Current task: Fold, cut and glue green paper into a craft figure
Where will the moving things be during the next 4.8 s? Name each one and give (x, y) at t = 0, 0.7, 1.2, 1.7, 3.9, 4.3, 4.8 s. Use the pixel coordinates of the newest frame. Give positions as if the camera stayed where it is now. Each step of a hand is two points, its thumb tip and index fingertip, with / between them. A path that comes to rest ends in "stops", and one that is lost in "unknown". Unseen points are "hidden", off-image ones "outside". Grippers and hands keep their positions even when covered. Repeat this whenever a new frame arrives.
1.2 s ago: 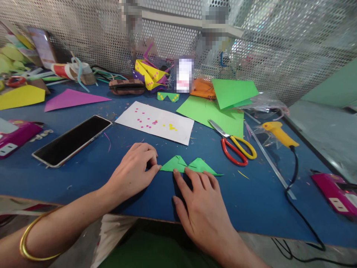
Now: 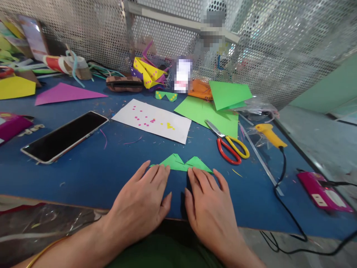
left hand: (168, 190)/(171, 170) (185, 201)/(184, 172) (201, 210)/(199, 175) (207, 205)/(204, 172) (252, 178)/(252, 180) (183, 183)/(188, 175) (181, 185)/(184, 175)
right hand: (188, 188)/(187, 171) (202, 186)/(197, 171) (212, 185)/(206, 170) (219, 183)/(215, 170) unknown

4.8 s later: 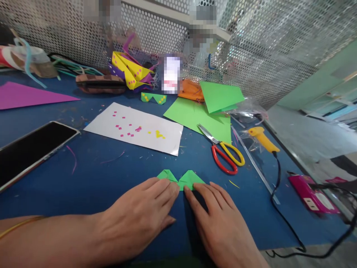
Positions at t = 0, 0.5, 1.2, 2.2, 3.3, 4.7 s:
left hand: (176, 212)/(179, 196) (175, 216)/(180, 196) (172, 221)/(168, 202) (158, 192)/(164, 194) (169, 187)/(168, 190) (164, 178)/(154, 184)
right hand: (199, 207)/(184, 189) (213, 204)/(204, 186) (189, 212)/(177, 193) (196, 197)/(187, 192) (187, 184)/(183, 189) (187, 179)/(188, 177)

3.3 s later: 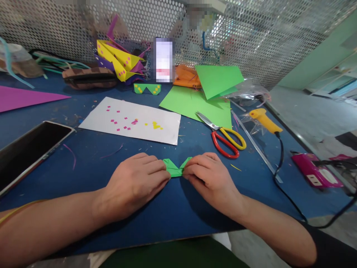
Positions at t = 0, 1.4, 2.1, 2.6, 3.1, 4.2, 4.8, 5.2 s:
folded green paper glasses: (178, 169) (178, 169) (177, 169) (177, 170) (184, 166) stops
left hand: (169, 176)/(169, 179) (164, 168)/(155, 174) (156, 167)/(147, 174) (147, 169)/(132, 175) (177, 172)/(179, 179) (175, 187)/(188, 178) (177, 187)/(194, 175) (177, 188)/(194, 175)
right hand: (187, 171)/(184, 177) (188, 167)/(188, 165) (187, 167)/(188, 166) (187, 167)/(187, 165) (188, 167)/(186, 165) (204, 166)/(207, 171) (206, 164)/(208, 165) (205, 190)/(195, 174)

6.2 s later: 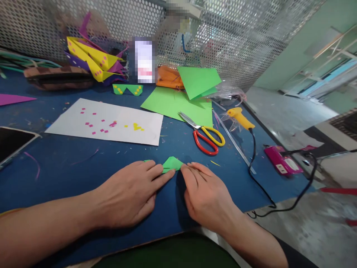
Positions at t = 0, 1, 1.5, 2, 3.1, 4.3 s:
folded green paper glasses: (166, 165) (165, 165) (159, 143) (150, 150) (155, 153) (161, 154)
left hand: (156, 191)/(175, 174) (165, 178)/(169, 173) (159, 135)/(159, 141) (152, 141)/(155, 150) (159, 144)/(152, 152) (163, 149)/(160, 156)
right hand: (189, 185)/(180, 168) (186, 172)/(187, 173) (175, 138)/(173, 140) (162, 142)/(163, 148) (168, 140)/(176, 148) (167, 144)/(171, 145)

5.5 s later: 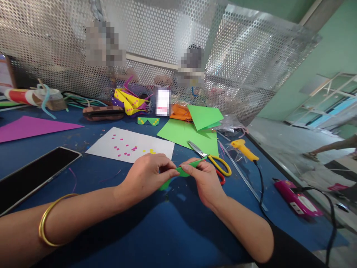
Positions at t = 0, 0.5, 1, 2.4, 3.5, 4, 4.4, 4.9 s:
folded green paper glasses: (180, 173) (179, 170) (179, 169) (180, 168) (181, 169) (186, 165) stops
left hand: (177, 171)/(175, 175) (175, 168)/(175, 174) (174, 170)/(173, 174) (173, 168)/(169, 174) (175, 170)/(169, 177) (178, 164)/(171, 175) (178, 166)/(170, 175) (174, 167)/(167, 174)
right hand: (181, 166)/(183, 169) (183, 164)/(184, 165) (182, 164)/(184, 166) (179, 167)/(181, 165) (181, 165)/(182, 165) (185, 159)/(186, 161) (187, 157)/(187, 160) (188, 157)/(189, 158)

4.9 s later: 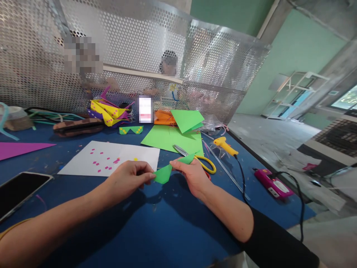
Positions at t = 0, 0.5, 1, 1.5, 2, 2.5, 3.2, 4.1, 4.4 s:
folded green paper glasses: (171, 169) (172, 168) (172, 169) (167, 171) (165, 173) (158, 180) (157, 182) (153, 185) (157, 185)
left hand: (158, 175)/(151, 183) (160, 172)/(154, 178) (160, 176)/(151, 185) (158, 179)/(151, 188) (157, 175)/(153, 185) (160, 177)/(157, 187) (161, 178)/(155, 188) (160, 179)/(154, 188) (163, 177)/(159, 188)
right hand: (170, 162)/(173, 164) (172, 161)/(173, 163) (170, 162)/(172, 164) (165, 167)/(168, 169) (167, 165)/(168, 167) (161, 170)/(163, 172) (168, 165)/(170, 168) (170, 163)/(171, 170) (170, 165)/(174, 170)

